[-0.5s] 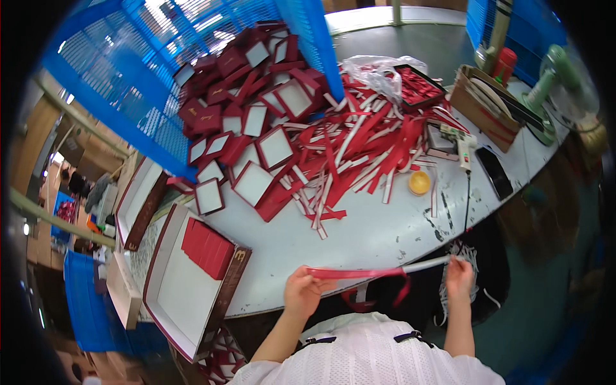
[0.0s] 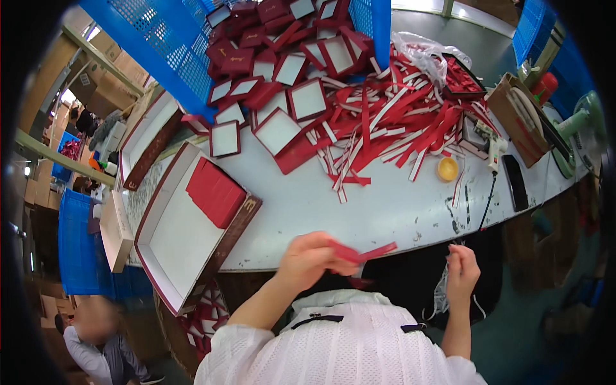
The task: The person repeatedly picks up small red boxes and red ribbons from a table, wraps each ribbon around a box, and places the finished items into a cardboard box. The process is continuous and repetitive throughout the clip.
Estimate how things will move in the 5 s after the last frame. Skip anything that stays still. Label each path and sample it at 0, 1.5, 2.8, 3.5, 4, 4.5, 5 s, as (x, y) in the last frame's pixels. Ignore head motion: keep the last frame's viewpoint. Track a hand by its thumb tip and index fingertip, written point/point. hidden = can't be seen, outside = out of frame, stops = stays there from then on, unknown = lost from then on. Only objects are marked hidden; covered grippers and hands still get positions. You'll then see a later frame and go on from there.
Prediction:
red box lid with gold lettering: (278, 133) (372, 210) (359, 212) (358, 222) (352, 213) (357, 215) (357, 208)
red ribbon strip: (354, 256) (430, 207) (381, 237) (385, 237) (383, 231) (381, 228) (387, 222)
left hand: (327, 253)/(343, 248) (387, 252)/(385, 215) (365, 218)/(367, 203) (323, 212)/(343, 200) (324, 203)/(348, 201) (333, 210)/(365, 203) (331, 200)/(350, 196)
right hand: (454, 255)/(454, 247) (410, 214)/(417, 211) (397, 248)/(398, 256) (415, 236)/(413, 222) (422, 235)/(418, 222) (409, 231)/(403, 216) (420, 222)/(421, 210)

